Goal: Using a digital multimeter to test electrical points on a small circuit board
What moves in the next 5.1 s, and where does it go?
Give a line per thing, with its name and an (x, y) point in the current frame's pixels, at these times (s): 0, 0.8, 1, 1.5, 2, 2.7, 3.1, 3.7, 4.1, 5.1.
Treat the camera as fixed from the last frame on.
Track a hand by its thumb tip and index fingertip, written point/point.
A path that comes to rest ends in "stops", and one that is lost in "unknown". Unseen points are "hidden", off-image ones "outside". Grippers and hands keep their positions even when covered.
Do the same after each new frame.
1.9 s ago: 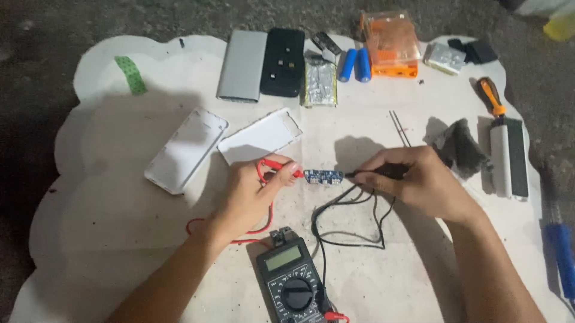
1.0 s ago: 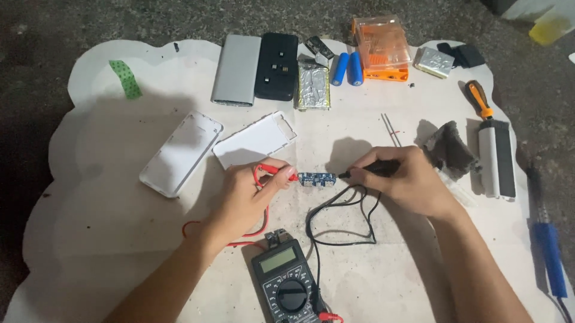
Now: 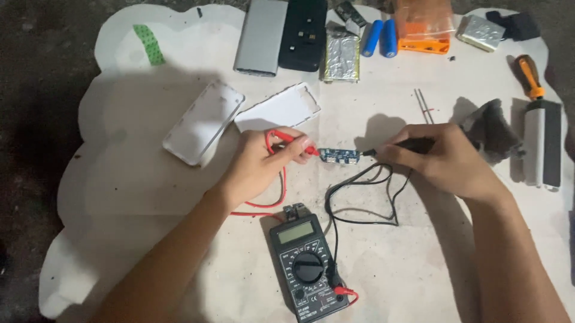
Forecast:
red multimeter probe: (295, 142) (305, 141) (309, 141) (310, 142) (310, 142) (308, 133) (298, 135) (303, 138) stops
black multimeter probe: (401, 147) (389, 148) (388, 148) (384, 151) (385, 151) (397, 160) (408, 142) (400, 144) stops
left hand: (305, 140)/(312, 147) (316, 140)/(324, 141) (320, 143)/(325, 142) (321, 143)/(327, 142) (320, 141)/(326, 143) (317, 131)/(322, 137) (307, 132)/(310, 143) (313, 138)/(317, 140) (313, 138)/(317, 142) (314, 143)/(318, 144)
right hand: (379, 153)/(383, 162) (370, 150)/(368, 152) (368, 151)/(364, 147) (367, 155)/(363, 146) (367, 156)/(362, 148) (375, 167)/(374, 165) (390, 146)/(389, 143) (378, 146)/(380, 144) (377, 149)/(377, 148) (380, 147)/(377, 149)

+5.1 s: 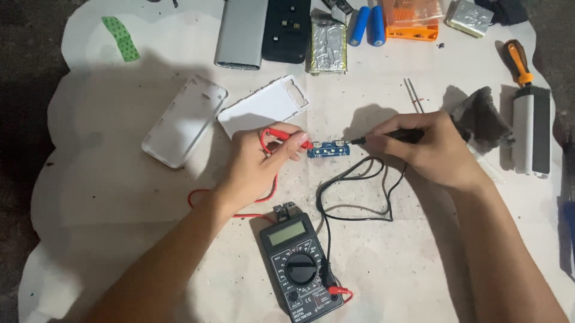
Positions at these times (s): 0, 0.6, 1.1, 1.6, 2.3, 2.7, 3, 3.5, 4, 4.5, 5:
black multimeter probe: (390, 137) (390, 135) (375, 147) (387, 139) (394, 135) (390, 135) (392, 134) (391, 135) (390, 138) (387, 139) (386, 140)
left hand: (301, 139)/(305, 139) (301, 136)/(305, 138) (295, 130)/(300, 135) (295, 134)/(300, 136) (293, 130)/(299, 136) (294, 129)/(300, 139) (295, 130)/(300, 136) (298, 132)/(302, 139) stops

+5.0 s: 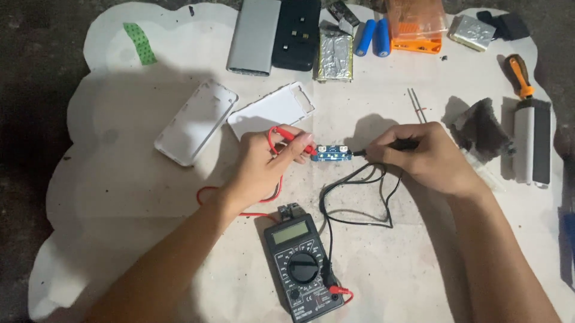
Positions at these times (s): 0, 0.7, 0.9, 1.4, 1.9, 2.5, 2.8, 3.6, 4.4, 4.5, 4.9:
black multimeter probe: (389, 147) (386, 148) (387, 147) (388, 148) (389, 147) (386, 149) (382, 149) (382, 151) (375, 152) stops
left hand: (305, 138)/(311, 144) (310, 143)/(313, 145) (309, 144)/(313, 143) (309, 144)/(313, 145) (307, 144)/(311, 145) (309, 146)/(311, 146) (309, 146)/(313, 146) (313, 147)/(316, 147) (311, 146)/(315, 146) (312, 148)/(315, 147) (305, 143)/(309, 145)
right hand: (370, 154)/(371, 158) (367, 152)/(368, 157) (367, 152)/(367, 157) (369, 152)/(370, 156) (368, 153)/(370, 157) (363, 156)/(364, 155) (360, 156)/(360, 156) (359, 154)/(359, 152) (353, 157)/(351, 153) stops

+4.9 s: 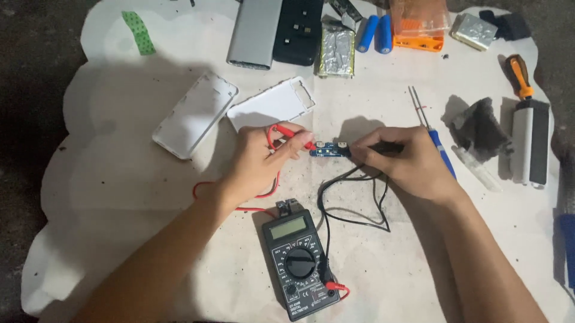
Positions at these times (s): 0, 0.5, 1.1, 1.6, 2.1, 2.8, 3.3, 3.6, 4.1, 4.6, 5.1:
black multimeter probe: (375, 149) (368, 150) (367, 151) (388, 143) (391, 147) (390, 148) (386, 149) (386, 148) (378, 149) (377, 149) (373, 151)
right hand: (354, 153)/(353, 151) (348, 154)/(344, 150) (346, 152)/(343, 148) (368, 152)/(365, 149) (371, 151)/(372, 155) (369, 156)/(368, 158) (366, 155)/(366, 152) (365, 155)/(365, 152) (356, 155)/(356, 154) stops

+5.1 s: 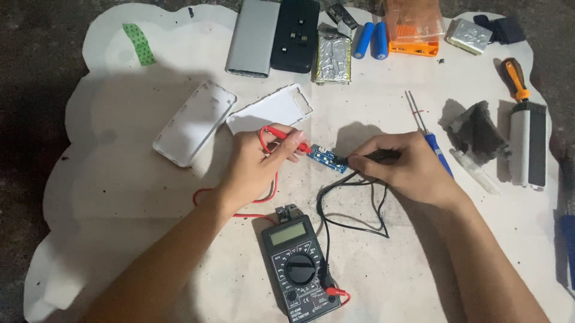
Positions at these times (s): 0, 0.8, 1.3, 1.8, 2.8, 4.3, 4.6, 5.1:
red multimeter probe: (288, 139) (289, 139) (290, 140) (290, 141) (292, 142) (318, 162) (294, 135) (289, 137)
black multimeter probe: (371, 157) (396, 147) (390, 153) (390, 152) (375, 160) (371, 162) (379, 158) (389, 151)
left hand: (299, 136)/(303, 138) (298, 135)/(304, 147) (302, 139)/(305, 145) (300, 140)/(303, 144) (302, 144)/(304, 147) (329, 158)/(330, 159) (305, 135)/(307, 143) (299, 135)/(304, 145)
right hand: (351, 162)/(350, 159) (377, 151)/(378, 155) (370, 159)/(370, 161) (372, 162)/(368, 162) (357, 163)/(360, 158) (357, 166)/(362, 160) (363, 159)/(364, 158) (371, 156)/(366, 158)

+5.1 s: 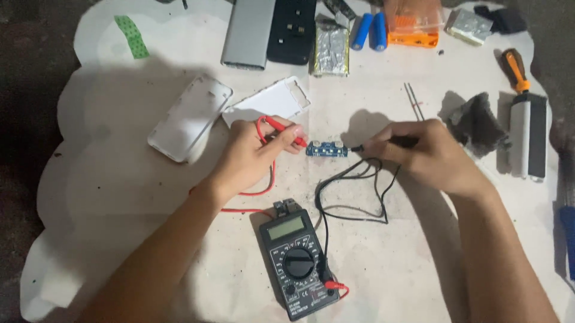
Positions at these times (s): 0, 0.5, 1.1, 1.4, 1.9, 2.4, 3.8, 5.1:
red multimeter probe: (286, 131) (288, 136) (286, 134) (288, 133) (288, 134) (290, 133) (295, 141) (295, 139)
left hand: (296, 129)/(301, 139) (300, 136)/(303, 139) (298, 134)/(302, 138) (298, 132)/(303, 139) (299, 136)/(302, 140) (301, 135)/(302, 139) (306, 140)/(303, 152) (307, 139)/(309, 146)

